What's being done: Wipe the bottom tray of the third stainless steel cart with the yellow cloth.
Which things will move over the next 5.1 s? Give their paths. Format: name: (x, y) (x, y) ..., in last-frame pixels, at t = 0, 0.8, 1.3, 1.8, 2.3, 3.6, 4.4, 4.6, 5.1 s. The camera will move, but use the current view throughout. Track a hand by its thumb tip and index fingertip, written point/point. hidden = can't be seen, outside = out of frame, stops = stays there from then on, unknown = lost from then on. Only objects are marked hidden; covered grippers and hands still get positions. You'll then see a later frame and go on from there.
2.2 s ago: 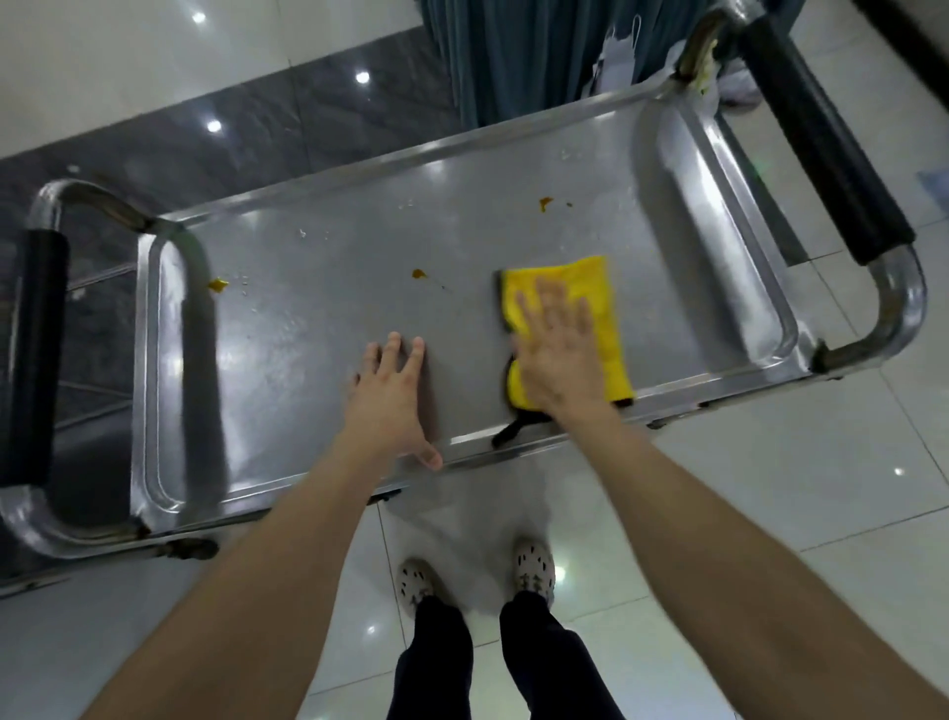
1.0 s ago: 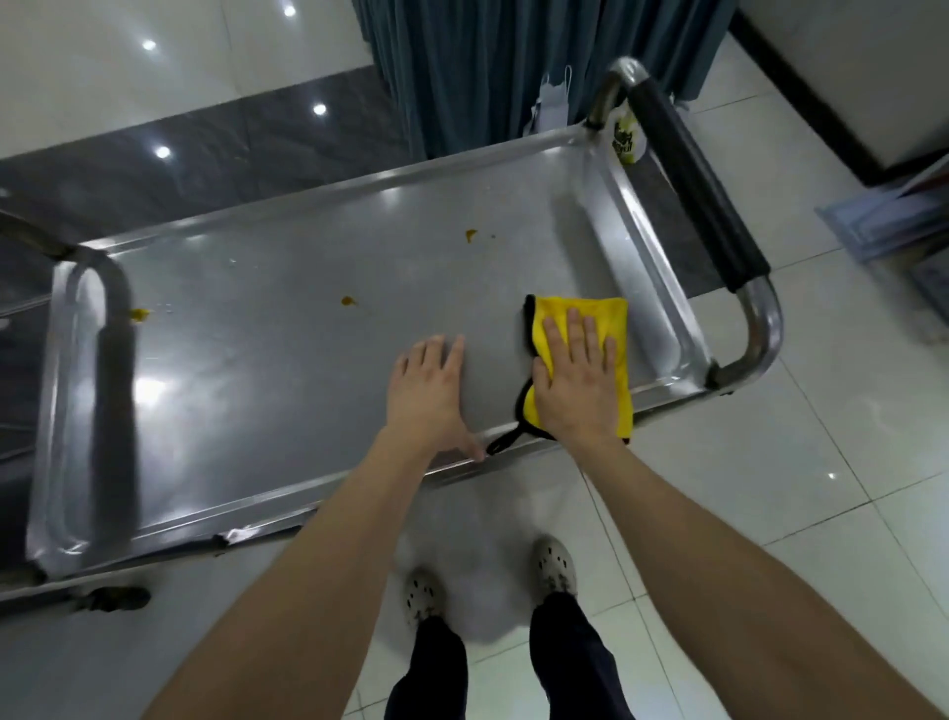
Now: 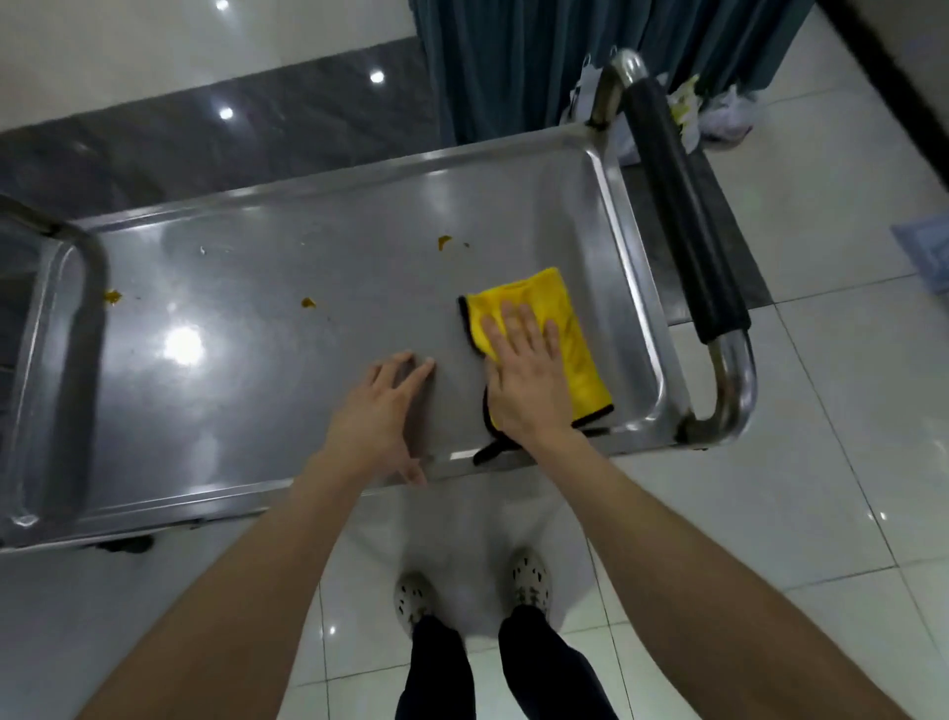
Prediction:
yellow cloth with black trim: (534, 350) (506, 372) (487, 303) (453, 325) (457, 328) (404, 263) (377, 251) (217, 258) (386, 259)
left hand: (433, 493)/(430, 355) (447, 480)/(392, 357) (458, 469)/(359, 371) (454, 469)/(357, 370) (402, 418)/(318, 435) (388, 428)/(335, 460) (428, 330)/(297, 336) (421, 340)/(291, 344) (423, 340)/(288, 347)
right hand: (494, 357)/(491, 312) (486, 379)/(484, 326) (474, 338)/(443, 305) (440, 370)/(409, 337) (455, 373)/(406, 330) (442, 262)/(407, 296) (391, 270)/(350, 268) (226, 275)/(190, 276) (418, 275)/(377, 281)

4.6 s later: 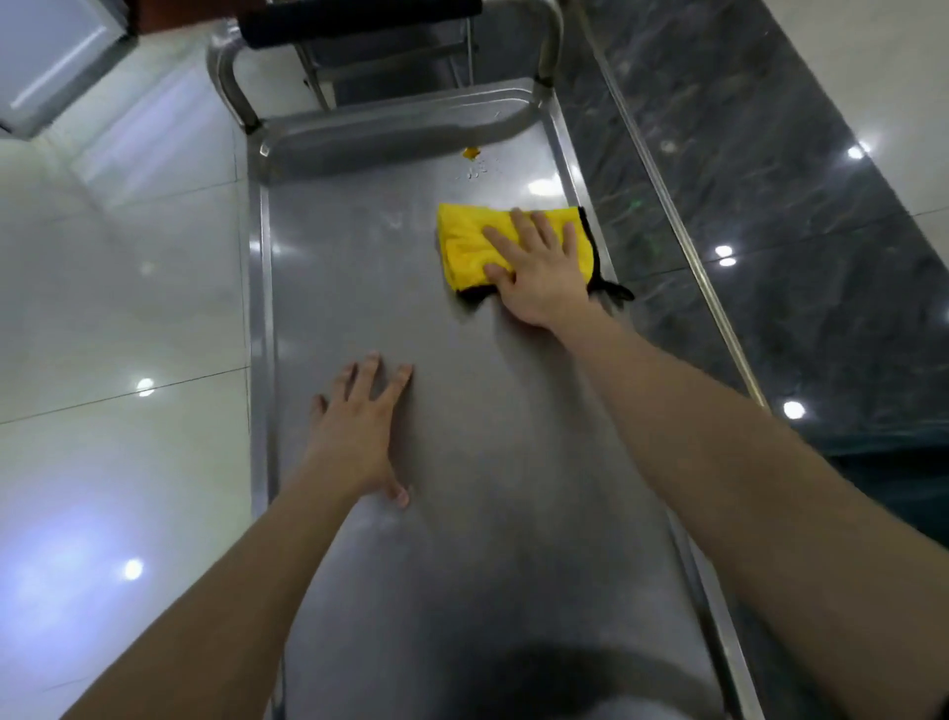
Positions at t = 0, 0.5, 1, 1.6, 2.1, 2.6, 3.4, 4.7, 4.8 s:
yellow cloth with black trim: (515, 249) (515, 444) (466, 270) (473, 222) (567, 515) (559, 506) (453, 146) (538, 372) (518, 351)
left hand: (417, 493)/(403, 350) (409, 501)/(396, 350) (408, 491)/(395, 345) (407, 485)/(392, 343) (403, 497)/(394, 353) (445, 447)/(439, 345) (448, 419)/(435, 318) (449, 342)/(394, 269) (430, 325)/(392, 272)
right hand: (492, 264)/(492, 228) (498, 485)/(482, 438) (446, 298)/(438, 268) (452, 239)/(447, 212) (557, 556)/(534, 506) (546, 537)/(529, 488) (440, 167)/(434, 140) (535, 405)/(507, 363) (513, 377)/(487, 340)

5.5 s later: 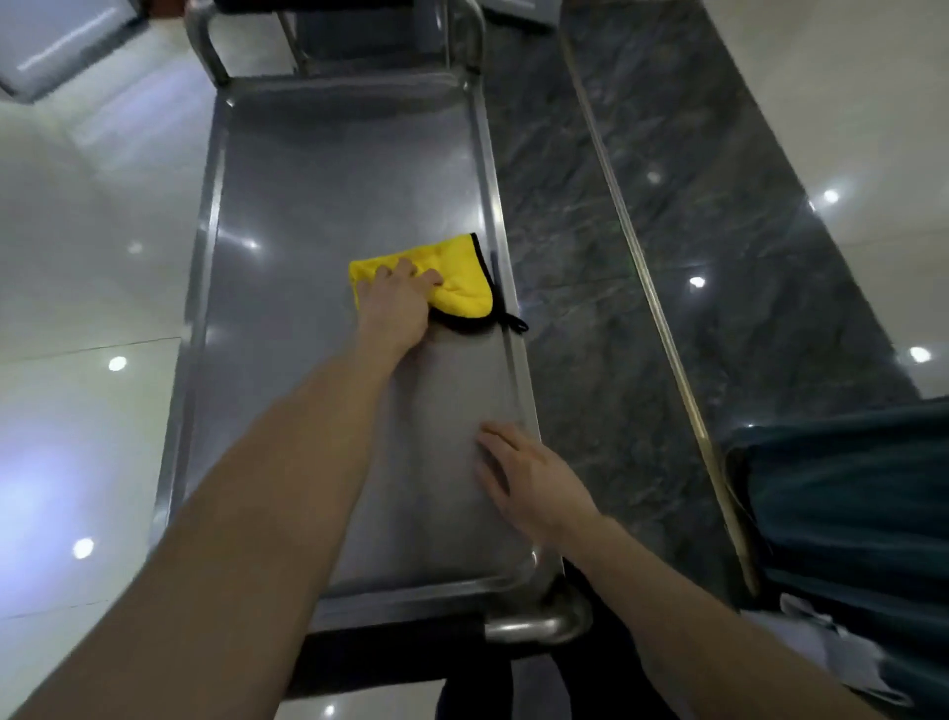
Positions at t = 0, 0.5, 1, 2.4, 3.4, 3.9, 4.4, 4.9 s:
yellow cloth with black trim: (426, 282) (404, 441) (394, 508) (294, 571) (276, 440) (287, 404) (280, 350) (268, 306)
left hand: (419, 302)/(436, 280) (378, 471)/(414, 433) (365, 536)/(404, 504) (263, 608)/(321, 582) (268, 482)/(318, 452) (285, 435)/(328, 407) (275, 382)/(323, 342) (260, 337)/(296, 299)
right hand: (481, 464)/(479, 438) (498, 475)/(497, 461) (416, 641)/(450, 671) (222, 697)/outside (207, 671)/(258, 716) (188, 691)/(257, 707) (193, 689)/(252, 696) (207, 702)/(263, 713)

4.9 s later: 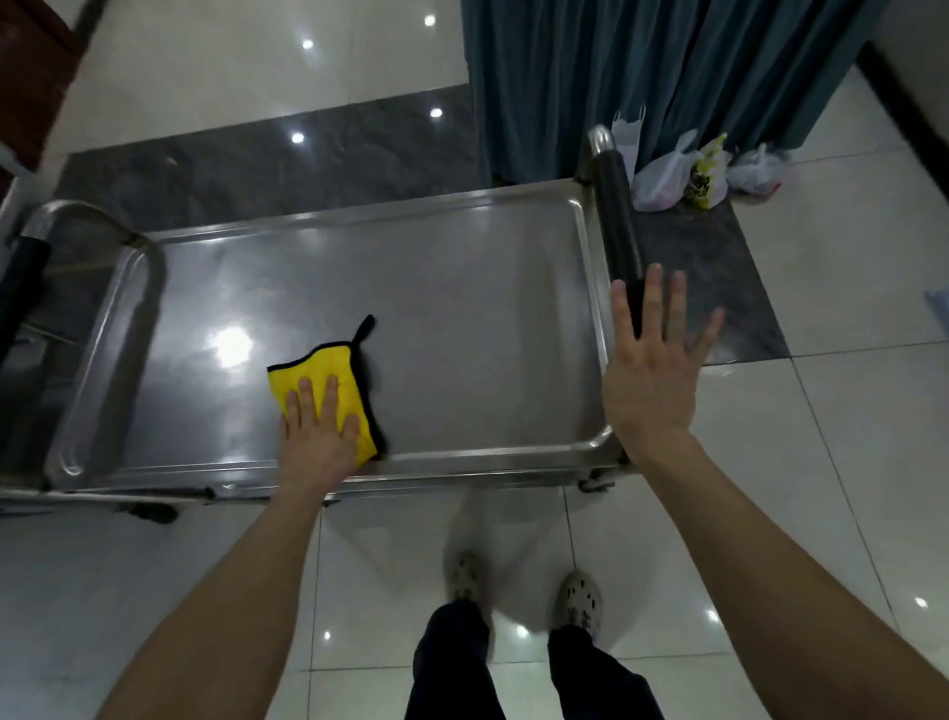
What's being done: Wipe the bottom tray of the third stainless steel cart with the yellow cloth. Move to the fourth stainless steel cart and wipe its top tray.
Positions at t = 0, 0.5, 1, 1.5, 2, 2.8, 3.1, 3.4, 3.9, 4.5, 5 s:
yellow cloth with black trim: (322, 404) (321, 413) (265, 419) (274, 427) (176, 579) (175, 618) (236, 566) (248, 523) (262, 490) (269, 456) (259, 427)
left hand: (351, 415)/(321, 378) (173, 432)/(167, 411) (167, 443)/(136, 416) (215, 410)/(235, 399) (106, 525)/(121, 543) (121, 605)/(135, 605) (185, 582)/(198, 554) (212, 522)/(208, 531) (205, 505)/(192, 511) (168, 464)/(174, 487) (168, 467)/(174, 482)
right hand: (631, 353)/(629, 285) (294, 438)/(304, 395) (222, 453)/(225, 412) (300, 501)/(291, 466) (257, 557)/(253, 559) (223, 621)/(230, 605) (280, 559)/(280, 556) (297, 527)/(295, 512) (270, 485)/(278, 473) (236, 470)/(254, 431) (224, 444)/(239, 409)

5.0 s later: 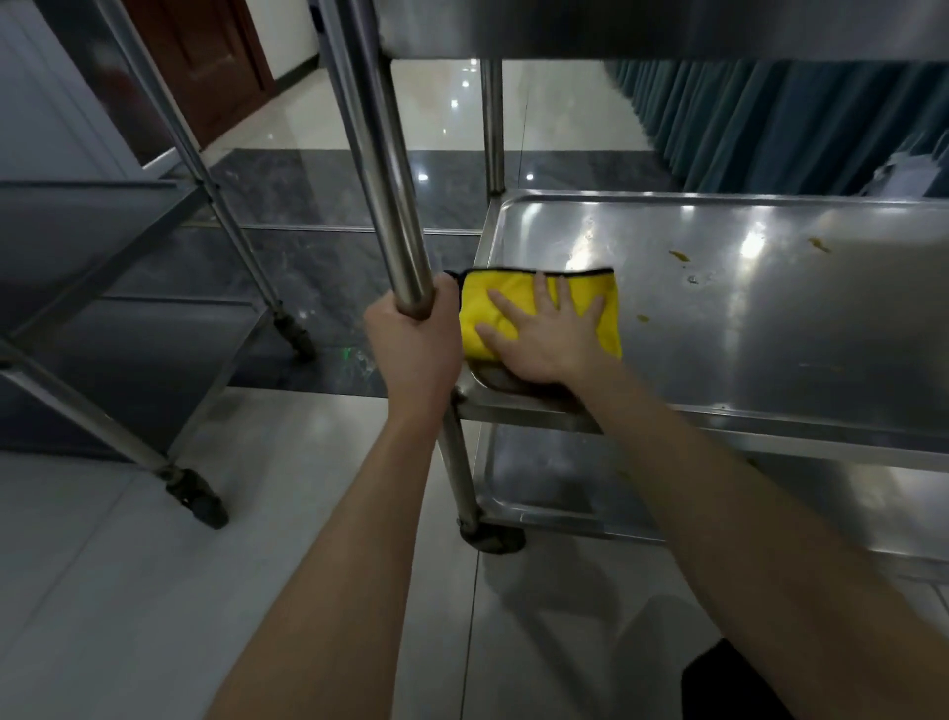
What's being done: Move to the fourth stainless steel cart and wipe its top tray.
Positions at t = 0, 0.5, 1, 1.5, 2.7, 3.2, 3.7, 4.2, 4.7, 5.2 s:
yellow cloth with black trim: (538, 316) (526, 262) (616, 345) (541, 276) (718, 326) (705, 331) (857, 338) (882, 342) (923, 356) (926, 355)
left hand: (443, 278)/(436, 319) (440, 280)/(433, 326) (443, 284)/(429, 322) (439, 285)/(429, 325) (581, 319)/(547, 292) (604, 323)/(568, 297) (598, 316)/(565, 291) (593, 317)/(567, 297) (898, 315)/(847, 293) (913, 336)/(837, 313)
right hand: (481, 322)/(498, 288) (479, 264)/(497, 243) (576, 353)/(575, 314) (492, 282)/(505, 258) (671, 318)/(681, 286) (673, 336)/(661, 293) (823, 333)/(827, 299) (860, 336)/(850, 303) (873, 345)/(883, 301) (885, 363)/(876, 315)

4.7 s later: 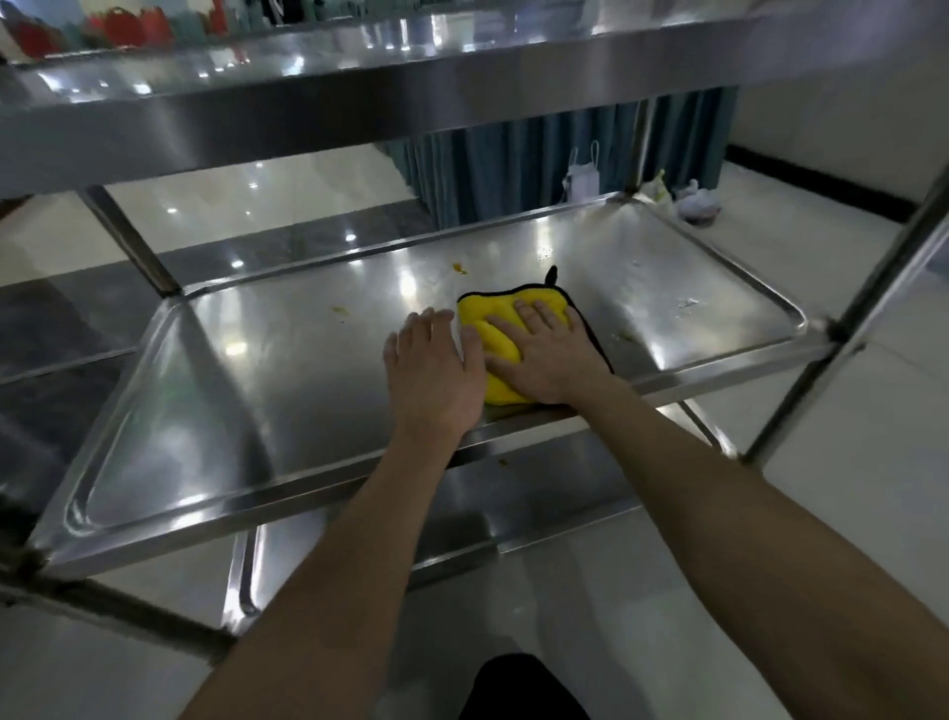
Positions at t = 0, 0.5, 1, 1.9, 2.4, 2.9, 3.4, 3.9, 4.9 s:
yellow cloth with black trim: (526, 343) (523, 343) (680, 295) (647, 272) (664, 265) (680, 323) (601, 267) (570, 292) (497, 263)
left hand: (465, 325)/(447, 313) (481, 339)/(453, 330) (491, 338)/(456, 331) (578, 313)/(536, 300) (589, 315)/(543, 297) (531, 320)/(490, 306) (532, 332)/(491, 315) (524, 325)/(482, 316) (448, 350)/(411, 339)
right hand: (482, 349)/(493, 306) (493, 361)/(487, 320) (642, 302)/(651, 270) (610, 286)/(604, 255) (629, 272)/(626, 243) (651, 346)/(631, 307) (568, 272)/(564, 246) (542, 307)/(525, 278) (461, 272)/(459, 248)

